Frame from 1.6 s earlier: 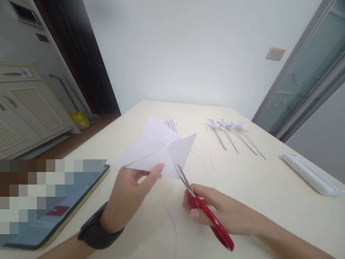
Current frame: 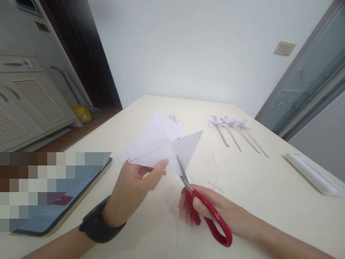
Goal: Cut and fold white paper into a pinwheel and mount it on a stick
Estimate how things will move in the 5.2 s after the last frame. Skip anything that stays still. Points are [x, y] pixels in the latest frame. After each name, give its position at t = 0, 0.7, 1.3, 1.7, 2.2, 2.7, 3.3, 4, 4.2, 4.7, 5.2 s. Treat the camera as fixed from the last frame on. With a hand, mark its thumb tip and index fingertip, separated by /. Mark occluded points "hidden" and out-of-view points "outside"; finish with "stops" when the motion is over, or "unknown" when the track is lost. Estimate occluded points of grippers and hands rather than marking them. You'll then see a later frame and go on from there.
white paper square with diagonal slits: [168, 143] [167, 143] [167, 144] [167, 144] [167, 144] [166, 144] [167, 144] [166, 145] [166, 145] [166, 145] [157, 144]
left hand: [167, 163]/[154, 183] [166, 162]/[154, 180] [167, 162]/[156, 177] [167, 161]/[155, 179] [166, 162]/[153, 182] [166, 161]/[153, 180] [166, 161]/[155, 180] [166, 160]/[154, 181] [166, 161]/[154, 181] [166, 161]/[153, 182] [162, 159]/[145, 185]
right hand: [193, 200]/[187, 211] [192, 197]/[189, 212] [190, 199]/[189, 211] [186, 202]/[191, 211] [189, 205]/[190, 211] [187, 196]/[196, 214] [186, 196]/[197, 213] [188, 194]/[197, 213] [188, 194]/[196, 212] [187, 194]/[195, 210] [185, 204]/[192, 209]

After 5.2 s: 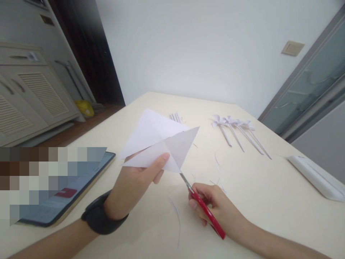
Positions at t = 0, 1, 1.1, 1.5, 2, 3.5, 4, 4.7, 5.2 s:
red-handled scissors: [196, 197] [201, 196] [200, 195] [200, 194] [202, 195] [201, 190] stops
white paper square with diagonal slits: [162, 140] [162, 140] [164, 141] [172, 147] [164, 141] [184, 153] [185, 157] stops
left hand: [167, 156]/[150, 181] [167, 155]/[151, 177] [168, 156]/[151, 178] [173, 162]/[158, 183] [168, 154]/[154, 172] [178, 167]/[167, 192] [180, 174]/[168, 197] [181, 174]/[167, 199] [181, 174]/[166, 200]
right hand: [188, 202]/[194, 207] [205, 204]/[195, 213] [202, 203]/[193, 214] [201, 199]/[190, 213] [207, 199]/[193, 215] [199, 191]/[194, 211] [201, 189]/[197, 211] [201, 188]/[197, 211] [198, 190]/[194, 213]

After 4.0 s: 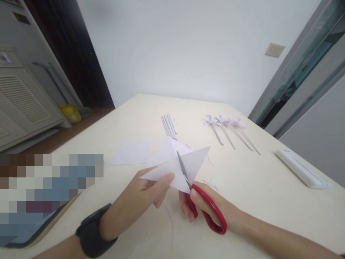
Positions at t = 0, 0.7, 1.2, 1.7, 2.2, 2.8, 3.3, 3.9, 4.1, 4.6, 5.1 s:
red-handled scissors: [192, 190] [192, 190] [191, 190] [191, 190] [192, 190] [191, 190] [192, 189] [207, 159] [203, 160] [202, 170] [198, 168]
white paper square with diagonal slits: [175, 159] [175, 159] [175, 159] [174, 159] [173, 158] [173, 158] [173, 155] [169, 154] [174, 158] [176, 165] [184, 176]
left hand: [170, 177]/[158, 202] [171, 176]/[157, 204] [171, 177]/[156, 205] [173, 176]/[156, 205] [171, 179]/[159, 200] [172, 179]/[162, 197] [169, 173]/[160, 194] [167, 169]/[156, 195] [170, 174]/[160, 195] [176, 182]/[168, 201] [182, 192]/[175, 206]
right hand: [190, 191]/[188, 212] [190, 190]/[188, 213] [188, 191]/[185, 215] [188, 193]/[188, 213] [188, 195]/[197, 219] [188, 192]/[197, 218] [187, 191]/[194, 211] [198, 170]/[198, 173] [201, 170]/[200, 168] [203, 175]/[197, 169] [214, 148]/[200, 156]

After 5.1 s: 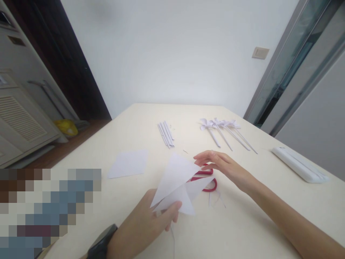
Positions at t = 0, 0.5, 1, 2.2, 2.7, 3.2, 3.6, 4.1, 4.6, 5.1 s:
white paper square with diagonal slits: [182, 184] [188, 186] [188, 207] [187, 230] [179, 227] [181, 231] [179, 238] [180, 238] [180, 235] [179, 232]
left hand: [180, 200]/[174, 216] [184, 213]/[190, 180] [186, 204]/[194, 199] [185, 200]/[190, 209] [181, 191]/[188, 206] [182, 195]/[187, 209] [184, 200]/[182, 218] [186, 203]/[182, 222] [183, 203]/[185, 214] [181, 197]/[184, 211]
right hand: [209, 153]/[197, 162] [197, 182]/[195, 183] [194, 193]/[196, 188] [190, 198]/[186, 200] [195, 196]/[179, 192] [189, 198]/[184, 192] [190, 204]/[191, 209] [188, 206]/[194, 213] [191, 203]/[194, 210] [188, 201]/[189, 202]

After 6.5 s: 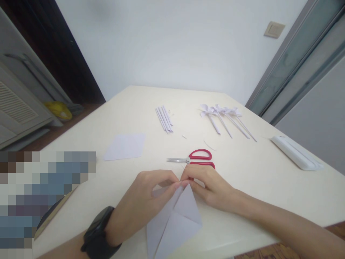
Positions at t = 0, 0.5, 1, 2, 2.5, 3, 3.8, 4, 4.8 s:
white paper square with diagonal slits: [173, 213] [174, 212] [176, 212] [185, 216] [188, 210] [181, 179] [183, 197] [189, 206] [188, 213]
left hand: [182, 182]/[182, 194] [180, 183]/[180, 195] [181, 179]/[182, 192] [183, 188]/[183, 190] [182, 188]/[179, 193] [168, 161]/[169, 167] [185, 182]/[186, 182] [183, 186]/[183, 177] [181, 180]/[178, 189]
right hand: [189, 183]/[186, 191] [185, 182]/[185, 184] [183, 185]/[190, 188] [186, 187]/[183, 186] [185, 189]/[186, 185] [194, 162]/[193, 161] [186, 180]/[184, 179] [186, 177]/[185, 170] [188, 182]/[183, 182]

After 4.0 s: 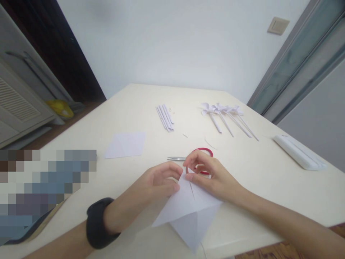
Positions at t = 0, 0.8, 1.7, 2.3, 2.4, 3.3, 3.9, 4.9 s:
white paper square with diagonal slits: [190, 205] [189, 212] [186, 208] [185, 209] [185, 209] [180, 215] [181, 213] [184, 210]
left hand: [184, 184]/[184, 176] [183, 179]/[179, 188] [180, 176]/[178, 181] [181, 182]/[182, 188] [181, 181]/[181, 187] [182, 185]/[181, 184] [184, 182]/[185, 178] [184, 185]/[183, 170]
right hand: [187, 176]/[186, 169] [189, 180]/[184, 181] [191, 178]/[181, 176] [186, 181]/[186, 180] [186, 180]/[186, 181] [184, 182]/[187, 184] [184, 183]/[185, 184] [187, 187]/[184, 186]

